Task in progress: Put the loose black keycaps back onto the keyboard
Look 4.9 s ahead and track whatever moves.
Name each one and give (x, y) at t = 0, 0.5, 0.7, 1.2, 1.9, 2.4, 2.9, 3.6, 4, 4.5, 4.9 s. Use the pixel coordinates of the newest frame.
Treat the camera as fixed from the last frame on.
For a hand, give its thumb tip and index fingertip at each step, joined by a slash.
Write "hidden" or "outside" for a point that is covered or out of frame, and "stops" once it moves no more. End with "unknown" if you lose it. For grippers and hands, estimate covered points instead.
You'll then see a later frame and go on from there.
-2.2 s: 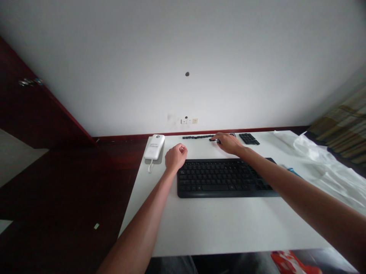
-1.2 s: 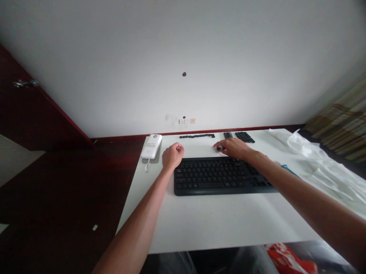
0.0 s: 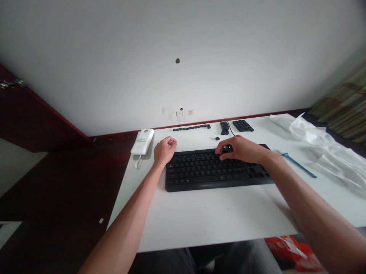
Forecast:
small black lighter-like tool with metal tip: (228, 148) (227, 149) (227, 149) (227, 149) (235, 138) (231, 139) (227, 141) (227, 141) (227, 141) (237, 137) (236, 135)
right hand: (220, 157)/(217, 155) (220, 157)/(218, 156) (219, 157)/(217, 157) (219, 157)/(218, 158) (218, 141)/(224, 145) (215, 136)/(228, 147) (210, 140)/(224, 149) (211, 139)/(224, 150) (211, 139)/(224, 150) (220, 135)/(234, 144) (220, 131)/(230, 144)

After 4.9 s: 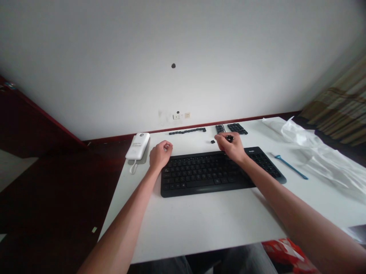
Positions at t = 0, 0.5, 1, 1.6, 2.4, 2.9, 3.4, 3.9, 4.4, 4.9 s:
small black lighter-like tool with metal tip: (230, 139) (219, 140) (226, 138) (231, 144) (226, 152) (225, 152) (230, 142) (234, 140) (227, 143) (226, 144)
black keycap: (213, 142) (213, 142) (213, 141) (218, 151) (216, 159) (216, 160) (217, 160) hidden hidden hidden
right hand: (215, 135)/(224, 147) (216, 142)/(211, 137) (214, 141)/(213, 139) (219, 152)/(218, 149) (219, 160)/(216, 158) (219, 160)/(215, 159) (215, 147)/(219, 149) (217, 137)/(231, 147) (211, 142)/(224, 152) (211, 142)/(223, 154)

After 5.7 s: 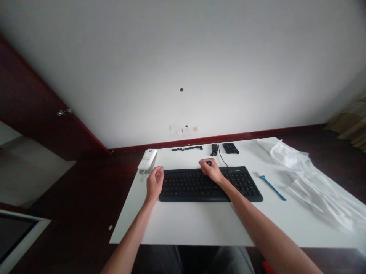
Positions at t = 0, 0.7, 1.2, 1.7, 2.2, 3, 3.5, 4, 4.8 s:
small black lighter-like tool with metal tip: (209, 163) (208, 164) (209, 165) (213, 155) (204, 151) (203, 163) (216, 170) (214, 174) (221, 159)
black keycap: (201, 148) (201, 148) (201, 148) (201, 148) (202, 148) (202, 162) (210, 172) (209, 176) hidden
left hand: (163, 172)/(163, 169) (168, 194)/(168, 181) (183, 201)/(182, 183) (182, 202)/(180, 184) (181, 202)/(180, 183) stops
right hand: (199, 162)/(207, 171) (200, 161)/(207, 168) (201, 161)/(207, 169) (208, 152)/(206, 154) (204, 151)/(201, 148) (204, 164)/(201, 163) (212, 172)/(209, 171) (212, 176)/(208, 174) (208, 156)/(218, 166)

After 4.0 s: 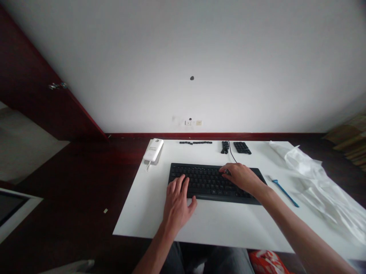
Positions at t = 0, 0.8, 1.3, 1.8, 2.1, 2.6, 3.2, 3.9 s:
small black lighter-like tool with metal tip: (227, 173) (244, 159) (236, 160) (230, 162) (231, 163) (231, 163) (231, 164) (243, 159)
right hand: (225, 174)/(220, 172) (230, 154)/(239, 166) (222, 154)/(231, 165) (218, 157)/(226, 169) (219, 157)/(226, 170) (220, 158)/(225, 171) (220, 159)/(226, 171) (231, 153)/(238, 163)

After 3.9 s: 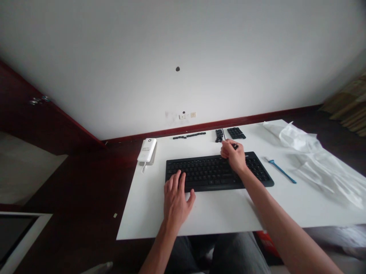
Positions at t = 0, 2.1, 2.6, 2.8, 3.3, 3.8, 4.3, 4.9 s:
small black lighter-like tool with metal tip: (235, 146) hidden (206, 185) stops

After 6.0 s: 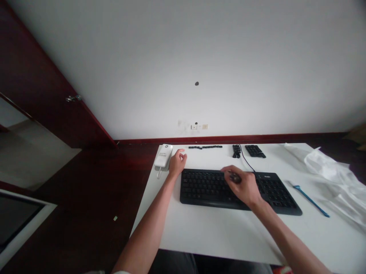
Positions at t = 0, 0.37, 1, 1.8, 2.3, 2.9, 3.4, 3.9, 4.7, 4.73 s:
small black lighter-like tool with metal tip: (235, 178) (205, 142) (194, 143) (203, 159) (208, 167) (204, 171) (199, 170) (201, 170) (194, 172) (194, 172)
black keycap: (190, 147) (190, 147) (190, 147) (197, 161) (202, 167) (199, 171) (193, 171) (196, 171) (191, 173) (191, 173)
left hand: (185, 155)/(185, 151) (184, 154)/(184, 151) (184, 154)/(185, 152) (184, 154)/(185, 152) (195, 159)/(196, 157) (189, 165)/(191, 165) stops
right hand: (226, 174)/(221, 170) (202, 142)/(200, 143) (192, 148)/(192, 144) (198, 161)/(197, 161) (206, 168)/(202, 167) (201, 171)/(198, 170) (196, 172)/(194, 170) (198, 171)/(196, 170) (195, 172)/(193, 173) (195, 172)/(193, 173)

